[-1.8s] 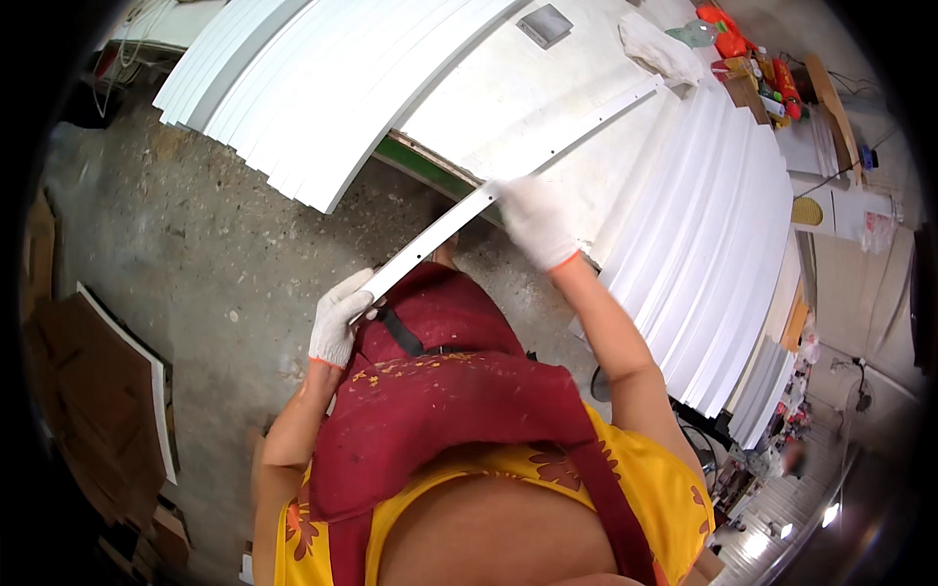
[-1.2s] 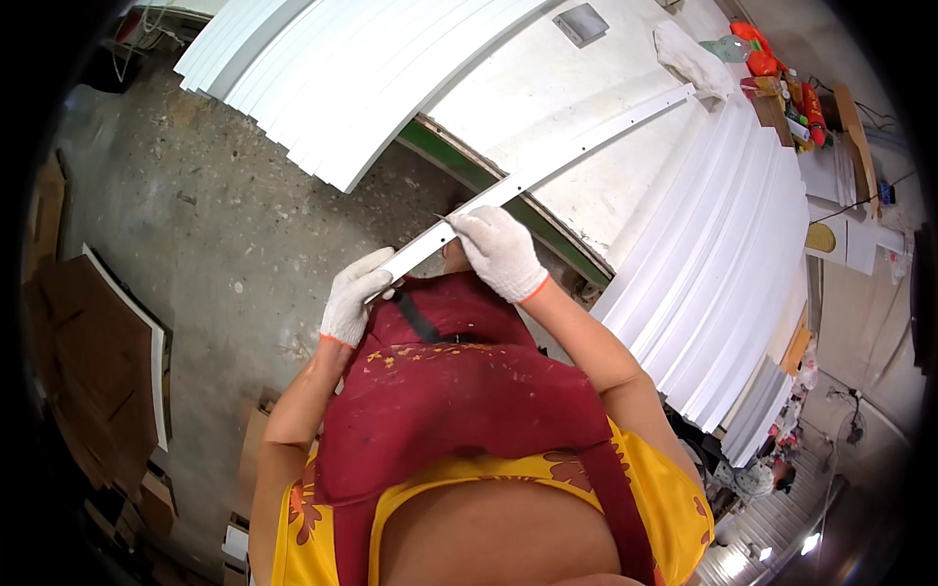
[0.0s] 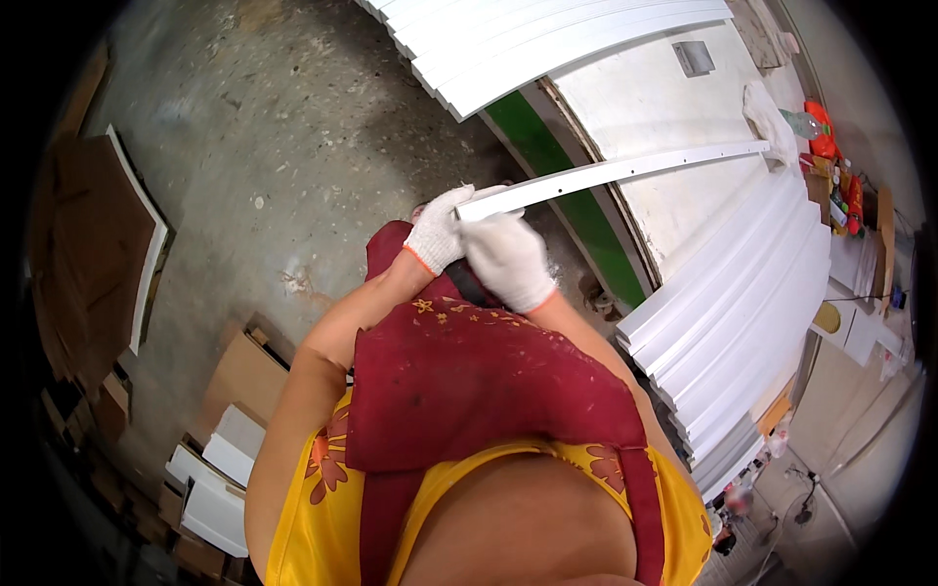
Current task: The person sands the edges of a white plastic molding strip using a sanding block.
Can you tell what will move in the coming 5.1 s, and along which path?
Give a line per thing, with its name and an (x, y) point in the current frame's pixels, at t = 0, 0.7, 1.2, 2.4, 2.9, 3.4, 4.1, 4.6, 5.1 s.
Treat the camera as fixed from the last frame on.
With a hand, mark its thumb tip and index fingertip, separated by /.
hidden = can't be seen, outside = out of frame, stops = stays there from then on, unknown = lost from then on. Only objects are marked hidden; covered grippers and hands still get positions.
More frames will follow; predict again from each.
long white molding strip: (608, 171) (608, 165) (608, 168) (583, 180) (572, 181) (570, 179) (571, 183) (568, 186) (582, 183)
small metal scraper blade: hidden (602, 171) hidden (753, 167) (746, 160) (739, 154) (711, 148) (663, 156) (712, 156)
left hand: (470, 187)/(508, 193) (455, 182)/(490, 185) (457, 190)/(483, 188) (364, 254)/(361, 230) (348, 225)/(371, 226) (341, 229)/(363, 233) (345, 233)/(366, 238) (353, 231)/(373, 236) (392, 217)/(413, 224)
right hand: (470, 240)/(462, 225) (601, 190)/(603, 176) (484, 228)/(473, 217) (755, 175)/(752, 170) (718, 158)/(715, 152) (742, 160)/(739, 157) (713, 161)/(713, 153) (664, 171)/(661, 160) (710, 163)/(709, 161)

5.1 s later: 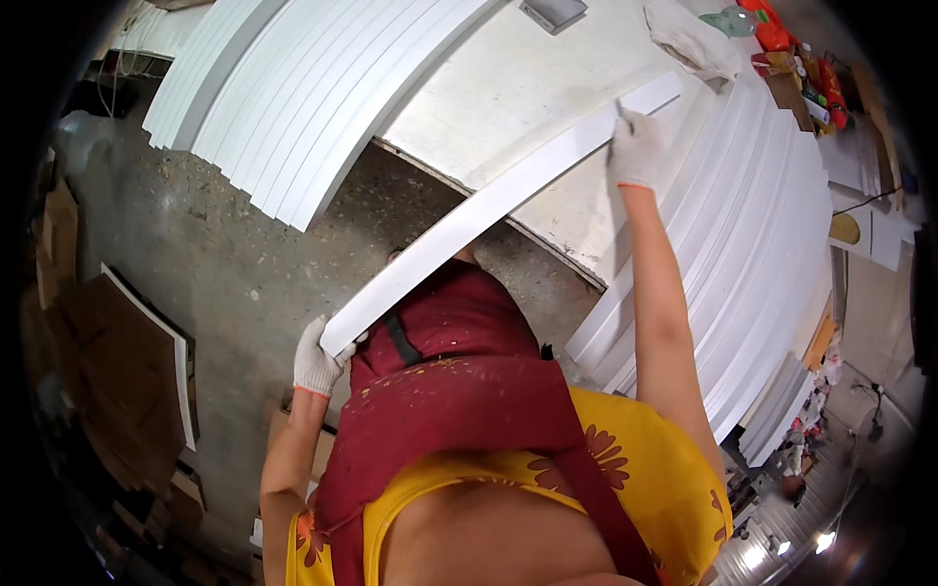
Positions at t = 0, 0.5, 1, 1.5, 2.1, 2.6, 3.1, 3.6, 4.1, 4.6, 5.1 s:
small metal scraper blade: (620, 110) (549, 142) hidden hidden (384, 282) (384, 281) (384, 280) (384, 279) (398, 269) (373, 301) (465, 216)
left hand: (320, 315)/(342, 311) (335, 301)/(365, 293) (343, 283)/(382, 275) (348, 270)/(393, 260) (338, 269)/(390, 255) (333, 272)/(394, 254) (329, 271)/(390, 249) stops
right hand: (619, 120)/(620, 116) (550, 163)/(553, 147) (418, 263)/(411, 257) (375, 314)/(361, 307) (400, 286)/(384, 280) (377, 315)/(361, 309) (380, 305)/(365, 299) (403, 286)/(387, 278) (415, 276)/(402, 266) (383, 306)/(373, 305) (385, 286)/(382, 281)

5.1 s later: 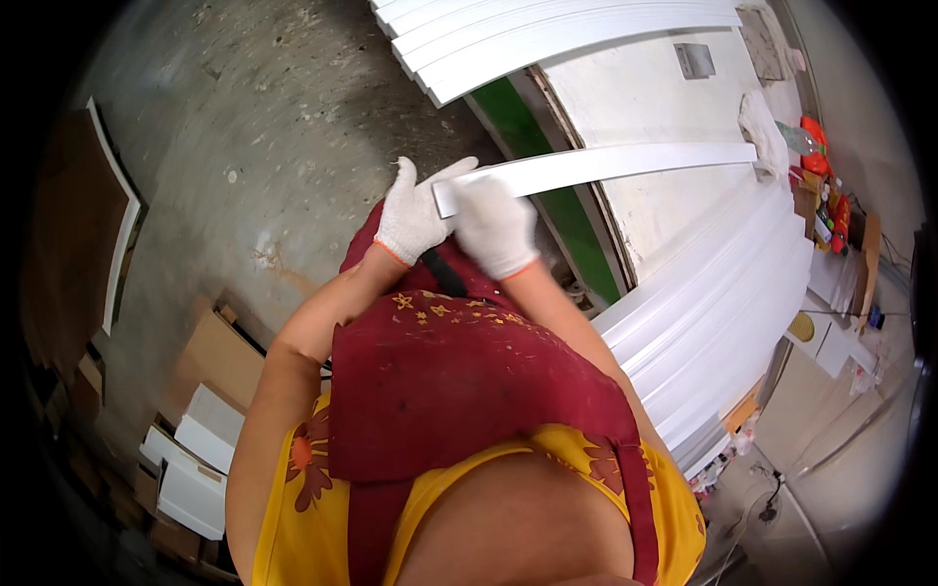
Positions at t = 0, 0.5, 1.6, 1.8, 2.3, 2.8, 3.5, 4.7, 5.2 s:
long white molding strip: (598, 163) (600, 163) (600, 165) (599, 163) (595, 164) (597, 172) (575, 170) (560, 173) (600, 173)
small metal scraper blade: (571, 175) (653, 156) (608, 152) (598, 152) (633, 177) (661, 199) (735, 160) hidden (546, 170)
left hand: (400, 157)/(473, 167) (428, 164)/(474, 168) (426, 163)/(480, 171) (432, 162)/(482, 170) (434, 165)/(481, 169) (428, 209)/(454, 184) (343, 234)/(366, 203) (376, 198)/(402, 209) (461, 182)/(478, 199)
right hand: (462, 202)/(461, 196) (650, 169)/(657, 157) (448, 219)/(431, 210) (600, 170)/(600, 159) (438, 213)/(432, 201) (660, 211)/(658, 206) (734, 170)/(737, 166) (492, 213)/(485, 212) (541, 182)/(546, 172)

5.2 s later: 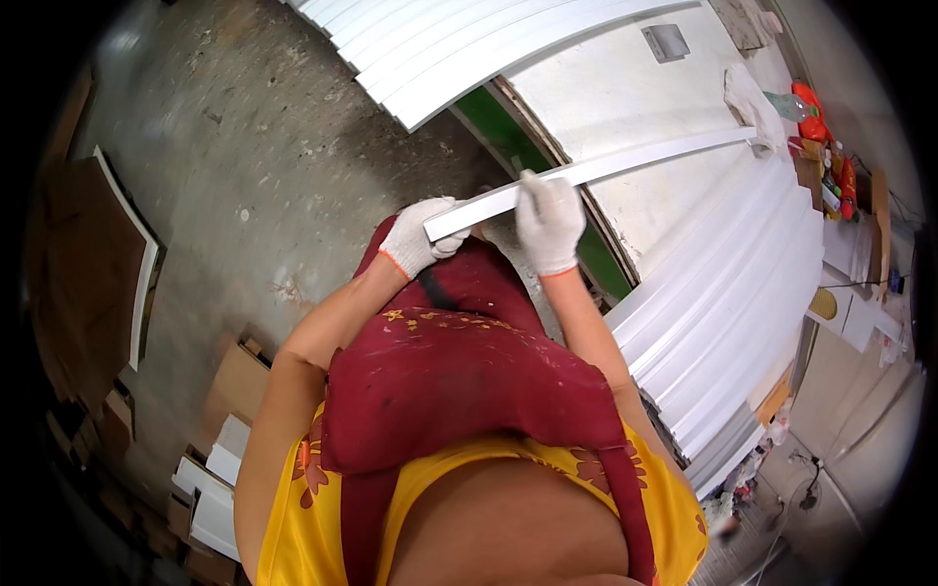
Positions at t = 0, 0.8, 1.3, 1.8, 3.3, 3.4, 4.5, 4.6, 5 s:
long white molding strip: (583, 173) (586, 169) (584, 166) (554, 175) (545, 187) (544, 188) (537, 199) stops
small metal scraper blade: (525, 177) hidden hidden hidden (630, 150) (634, 145) (714, 156) stops
left hand: (449, 200)/(467, 214) (463, 191)/(482, 198) (454, 188)/(477, 190) (361, 239)/(379, 240) (325, 241)/(343, 235) (323, 243)/(340, 237) (316, 246)/(329, 240) stops
right hand: (522, 190)/(525, 179) (436, 245)/(427, 234) (440, 240)/(431, 229) (547, 182)/(545, 172) (646, 163)/(640, 154) (650, 161)/(643, 150) (715, 164)/(716, 158) stops

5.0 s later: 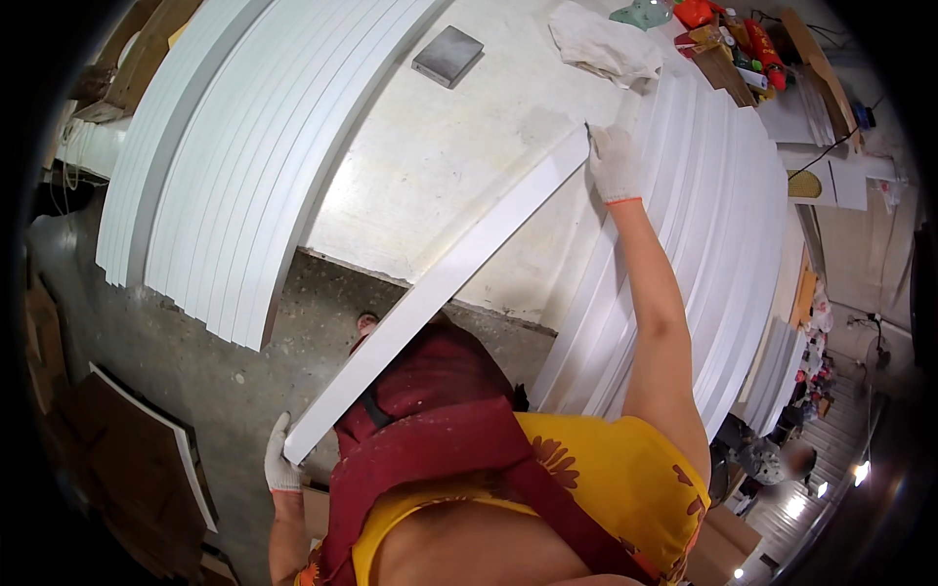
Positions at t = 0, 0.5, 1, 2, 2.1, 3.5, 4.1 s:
small metal scraper blade: (588, 132) (574, 135) (562, 142) (564, 131) (575, 126) (506, 187) (426, 265)
left hand: (277, 430)/(287, 414) (280, 433)/(290, 416) (281, 433)/(290, 415) (286, 437)/(296, 419) (286, 436)/(296, 418) (296, 425)/(306, 407) (304, 413)/(314, 392)
right hand: (592, 144)/(590, 132) (581, 146)/(577, 136) (571, 158)/(566, 147) (581, 139)/(576, 131) (587, 135)/(584, 126) (518, 208)/(508, 193) (447, 278)/(432, 260)

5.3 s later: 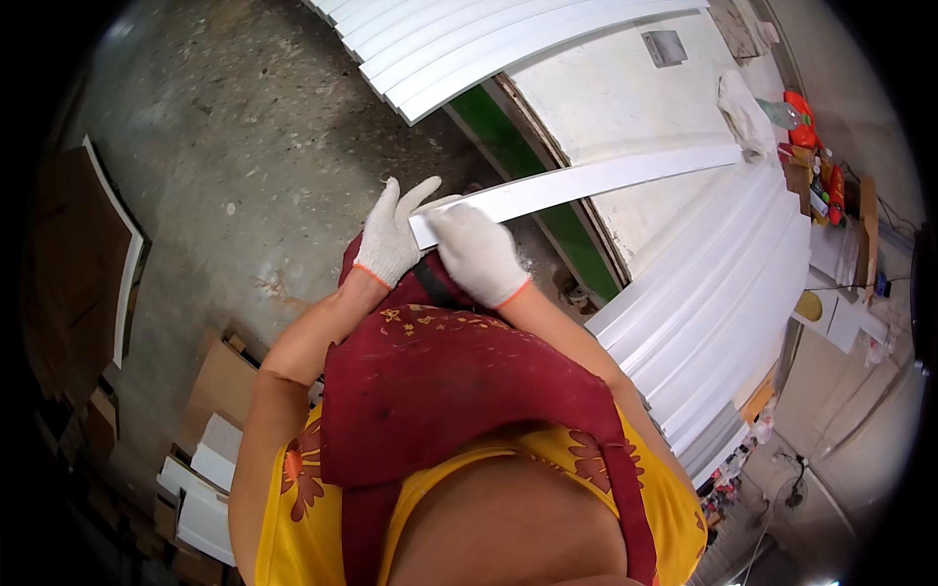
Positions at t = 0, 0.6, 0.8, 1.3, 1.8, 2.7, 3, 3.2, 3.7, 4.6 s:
long white molding strip: (577, 182) (571, 181) (570, 181) (568, 178) (568, 179) (575, 172) (572, 171) (572, 173) (572, 172) (562, 171)
small metal scraper blade: hidden hidden hidden hidden hidden (599, 155) (531, 174) (479, 191) hidden hidden
left hand: (390, 181)/(438, 183) (390, 184)/(457, 196) (390, 184)/(461, 193) (390, 181)/(464, 185) (392, 178)/(466, 182) (379, 178)/(459, 175) (377, 181)/(456, 176) (378, 180)/(455, 174) (384, 179)/(460, 179) (429, 213)/(469, 195)
right hand: (453, 227)/(444, 209) (427, 225)/(421, 205) (448, 214)/(438, 197) (416, 238)/(410, 226) (423, 231)/(416, 216) (585, 175)/(586, 156) (425, 237)/(411, 223) (486, 204)/(479, 189) (421, 223)/(414, 205) (415, 230)/(407, 216)

